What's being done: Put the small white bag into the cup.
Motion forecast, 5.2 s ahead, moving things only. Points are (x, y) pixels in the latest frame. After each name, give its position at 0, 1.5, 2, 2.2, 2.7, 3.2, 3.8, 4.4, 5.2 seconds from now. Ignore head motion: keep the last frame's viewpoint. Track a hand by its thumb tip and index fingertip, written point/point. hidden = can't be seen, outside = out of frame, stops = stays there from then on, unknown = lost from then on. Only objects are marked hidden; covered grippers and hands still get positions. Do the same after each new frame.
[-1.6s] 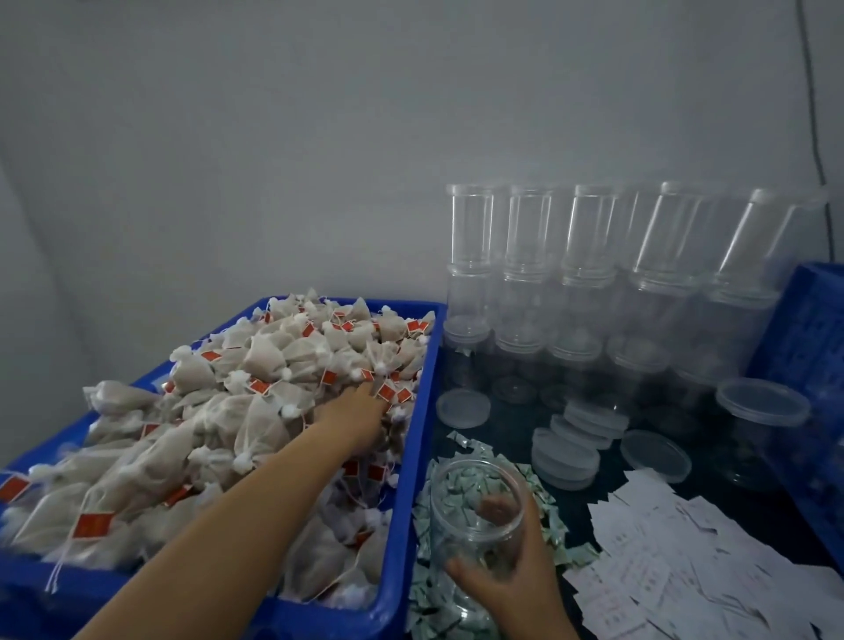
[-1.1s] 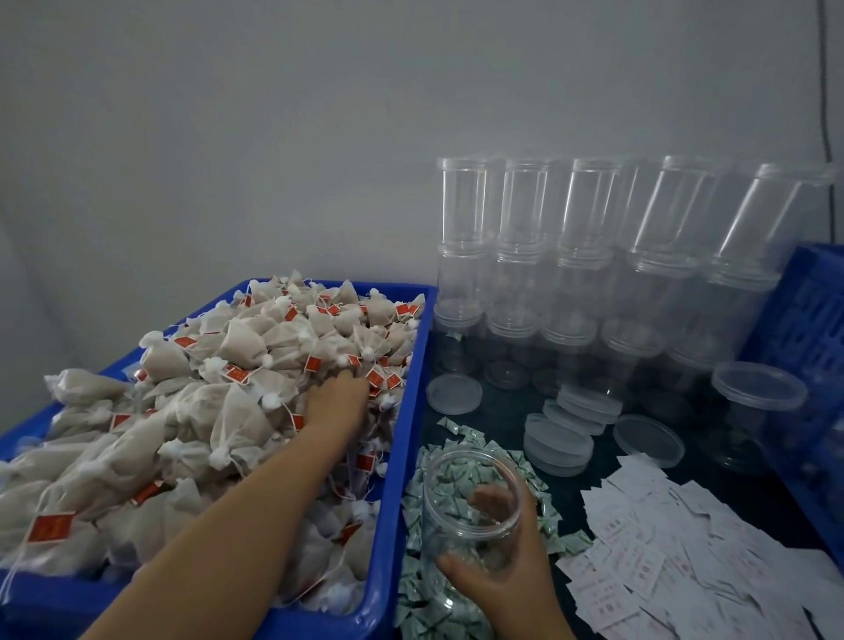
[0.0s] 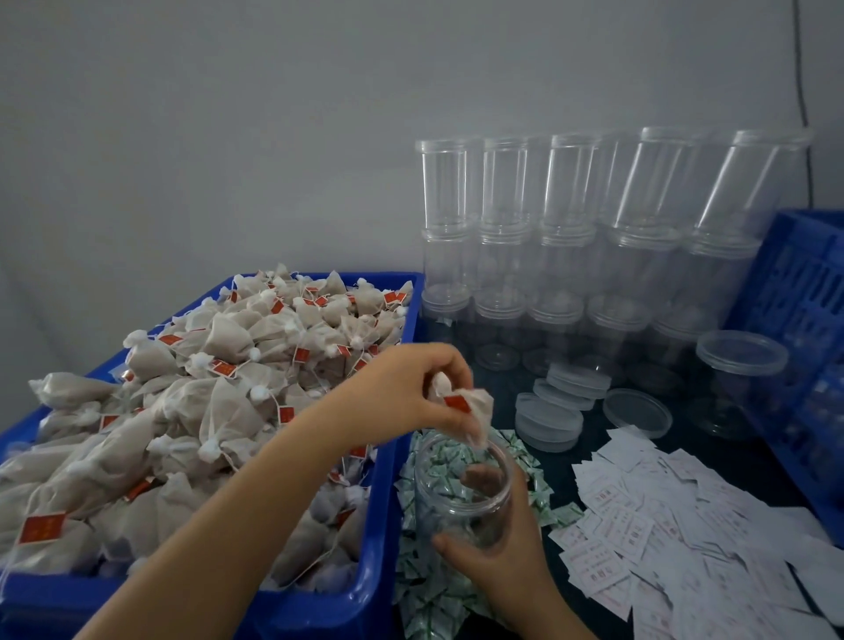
small white bag with red tag: (463, 406) (464, 503) (468, 499) (467, 497) (468, 497) hidden hidden (464, 492) (465, 489)
small white bag with red tag: hidden hidden hidden hidden (397, 339) (471, 457) (477, 522) (478, 529) (479, 529)
left hand: (481, 429)/(474, 395) (379, 333)/(382, 318) (373, 360)/(382, 324) (371, 359)/(373, 338) (403, 339)/(401, 327) (474, 451)/(482, 435) (490, 491)/(495, 492) (485, 430)/(484, 426) (362, 373)/(370, 347)

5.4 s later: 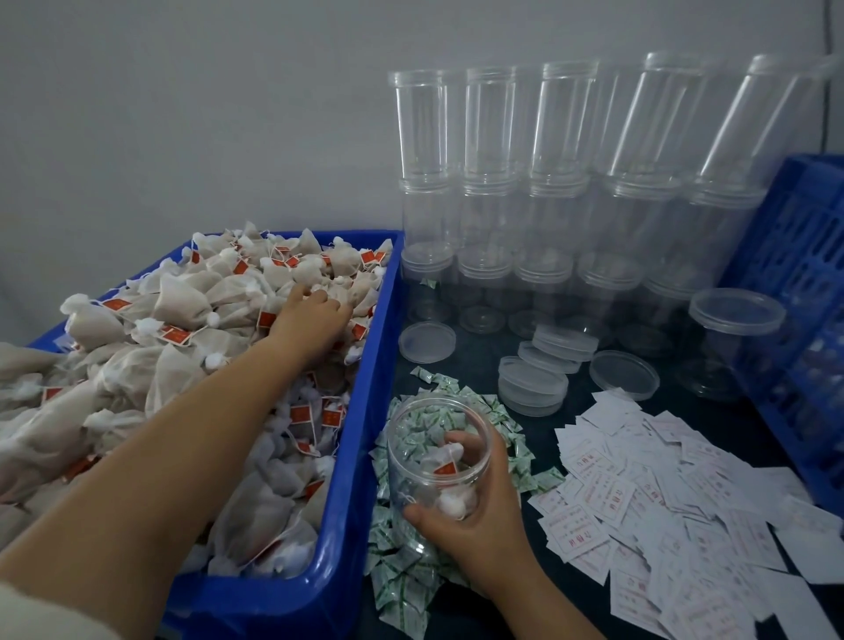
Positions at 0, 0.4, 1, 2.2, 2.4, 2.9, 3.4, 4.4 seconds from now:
small white bag with red tag: hidden (352, 323) (424, 355) (437, 455) (436, 458) (434, 459) (434, 459) hidden
small white bag with red tag: hidden hidden hidden hidden hidden hidden (312, 305) (448, 427)
left hand: (338, 335)/(345, 309) (356, 320)/(348, 316) (429, 349)/(426, 350) (468, 416)/(459, 421) (399, 348)/(404, 341) (307, 324)/(306, 308) (310, 284)/(304, 294) (459, 395)/(460, 386)

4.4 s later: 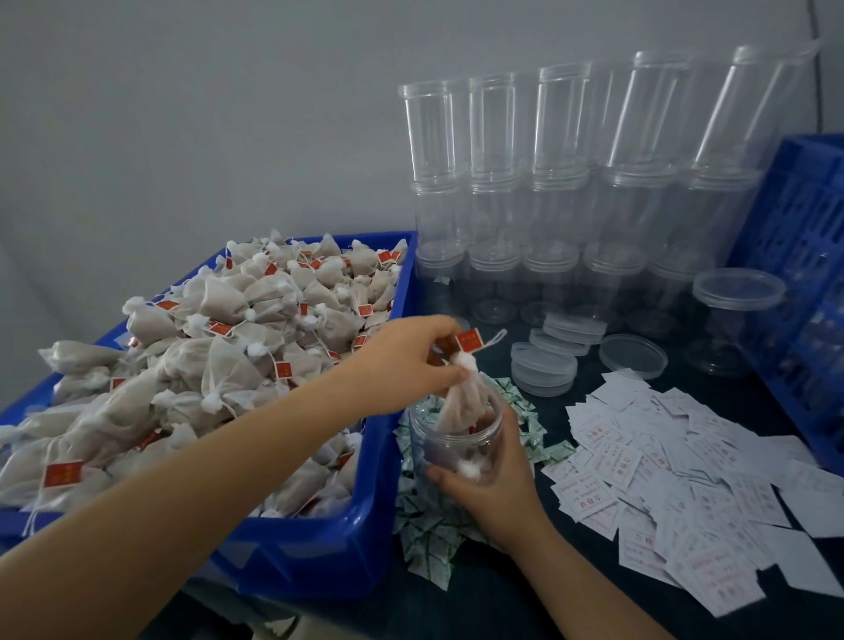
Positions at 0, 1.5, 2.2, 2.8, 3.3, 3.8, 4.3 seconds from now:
small white bag with red tag: (463, 396) (476, 432) (476, 430) (475, 430) (474, 432) (483, 433) (484, 434)
small white bag with red tag: hidden hidden (357, 306) (444, 303) (494, 338) (453, 389) (451, 429)
left hand: (472, 368)/(472, 360) (349, 323)/(357, 298) (362, 320)/(345, 316) (448, 311)/(442, 296) (497, 347)/(490, 332) (458, 382)/(450, 372) (459, 403)/(457, 388)

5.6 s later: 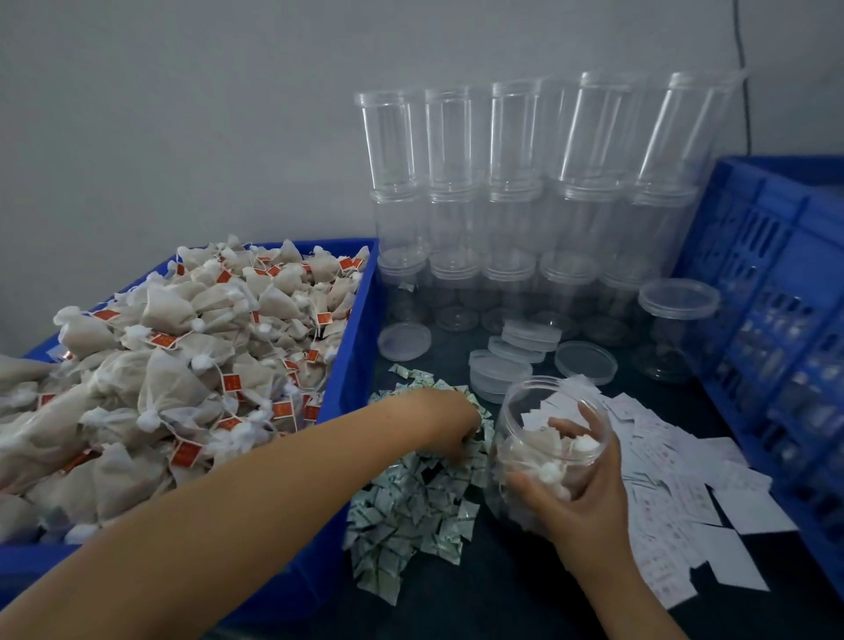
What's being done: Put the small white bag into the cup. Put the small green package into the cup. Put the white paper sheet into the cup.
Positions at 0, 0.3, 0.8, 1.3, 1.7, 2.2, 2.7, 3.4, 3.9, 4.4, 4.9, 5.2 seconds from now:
clear plastic cup: (546, 453) (538, 452) (539, 454) (532, 453) (533, 451) (532, 454) (651, 452) (799, 531) (815, 549) (796, 548) (764, 538) (728, 524)
small green packet: hidden hidden (480, 425) (530, 368) (535, 441) (525, 450) hidden hidden hidden hidden hidden hidden
white printed paper slip: hidden hidden hidden hidden hidden hidden hidden hidden hidden hidden (547, 452) (546, 395)
left hand: (461, 453)/(466, 432) (458, 444)/(464, 428) (473, 429)/(474, 419) (516, 366)/(517, 357) (527, 417)/(530, 413) (523, 427)/(523, 432) (523, 394)/(517, 394) (669, 514)/(632, 477) (649, 522)/(641, 493) (605, 460)/(584, 459) (569, 440)/(541, 430) (569, 376)/(539, 384)
right hand: (501, 492)/(572, 412) (489, 499)/(561, 412) (495, 497)/(562, 413) (492, 505)/(552, 413) (495, 499)/(547, 413) (492, 495)/(546, 412) (605, 482)/(703, 393) (725, 543)/(843, 485) (737, 563)/(841, 526) (747, 575)/(822, 502) (711, 567)/(780, 487) (679, 560)/(738, 471)

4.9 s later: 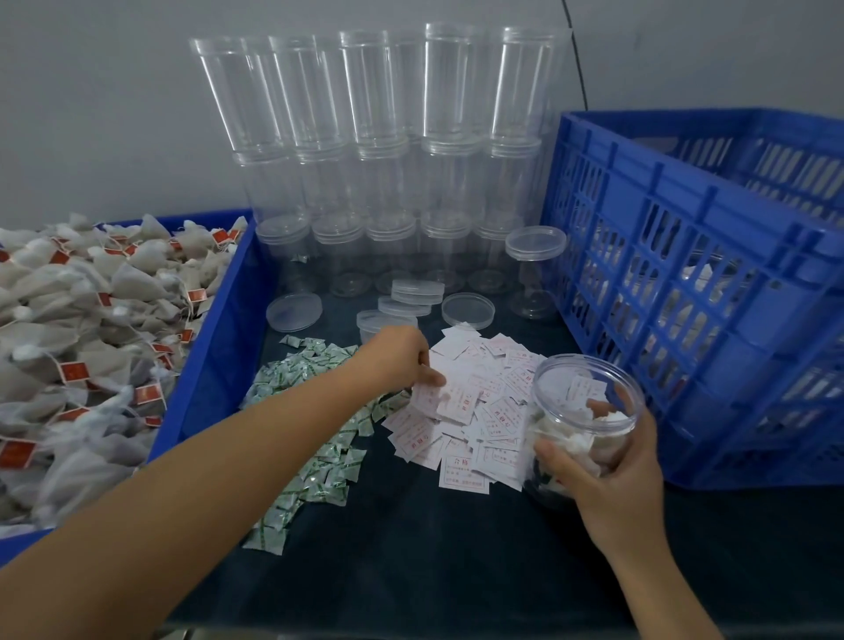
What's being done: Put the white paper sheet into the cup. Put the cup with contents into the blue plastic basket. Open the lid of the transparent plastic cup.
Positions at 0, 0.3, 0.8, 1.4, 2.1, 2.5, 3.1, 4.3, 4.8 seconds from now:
clear plastic cup: (580, 425) (554, 420) (532, 425) (525, 429) (531, 430) (607, 388) (770, 31) hidden hidden
white printed paper slip: (427, 393) (413, 338) (522, 393) (519, 412) (522, 420) hidden hidden hidden hidden
left hand: (446, 379)/(421, 374) (432, 318)/(406, 330) (520, 369)/(511, 381) (495, 373)/(471, 380) (548, 502)/(525, 391) (606, 477)/(571, 326) (568, 283)/(552, 249) (505, 266)/(502, 260) (398, 276)/(392, 273)
right hand: (538, 455)/(596, 384) (513, 454)/(567, 377) (489, 454)/(547, 381) (465, 462)/(542, 389) (515, 472)/(550, 383) (654, 455)/(557, 278) (744, 29)/outside (650, 151)/(659, 126) (502, 202)/(528, 189)

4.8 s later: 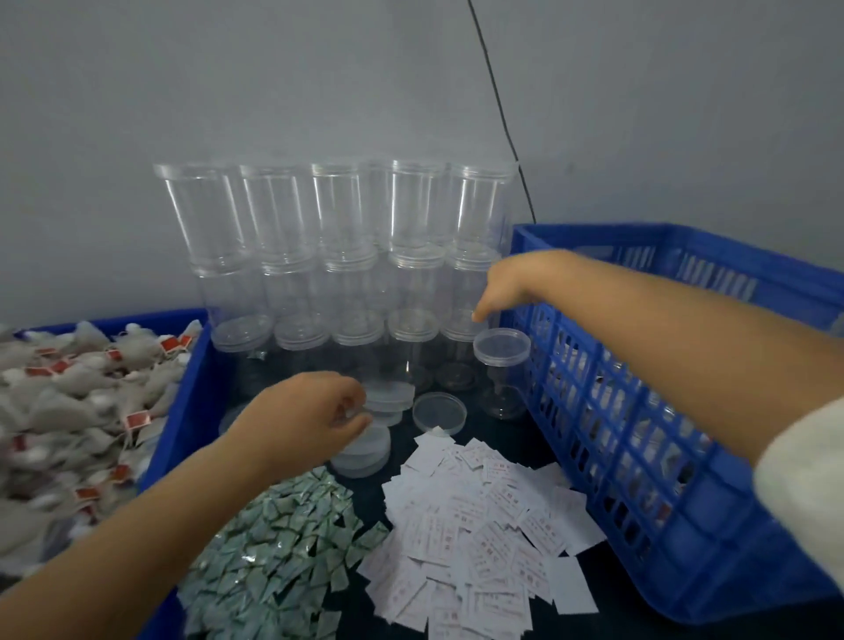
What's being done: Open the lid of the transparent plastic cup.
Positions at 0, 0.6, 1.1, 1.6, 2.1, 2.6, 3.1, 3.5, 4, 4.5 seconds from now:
clear plastic cup: (502, 380) (499, 386) (357, 434) (353, 480) (353, 493) (359, 494) (354, 489) (361, 474) (336, 439) (337, 444)
clear round plastic lid: (501, 346) (492, 349) (399, 414) (390, 480) (392, 495) (397, 498) (393, 489) (459, 404) (440, 401) (428, 412)
left hand: (375, 409)/(367, 401) (327, 446)/(330, 434) (371, 501)/(326, 377) (352, 514)/(368, 420) (363, 569)/(361, 441) (351, 553)/(366, 437) (367, 562)/(367, 432) (361, 535)/(351, 432) (347, 474)/(316, 399) (355, 481)/(319, 419)
right hand: (472, 318)/(493, 301) (472, 376)/(499, 333) (358, 366)/(387, 385) (368, 421)/(364, 496) (399, 553)/(347, 458) (398, 441)/(401, 473) (384, 537)/(382, 430) (441, 440)/(457, 365) (419, 408)/(460, 374) (405, 387)/(432, 360)

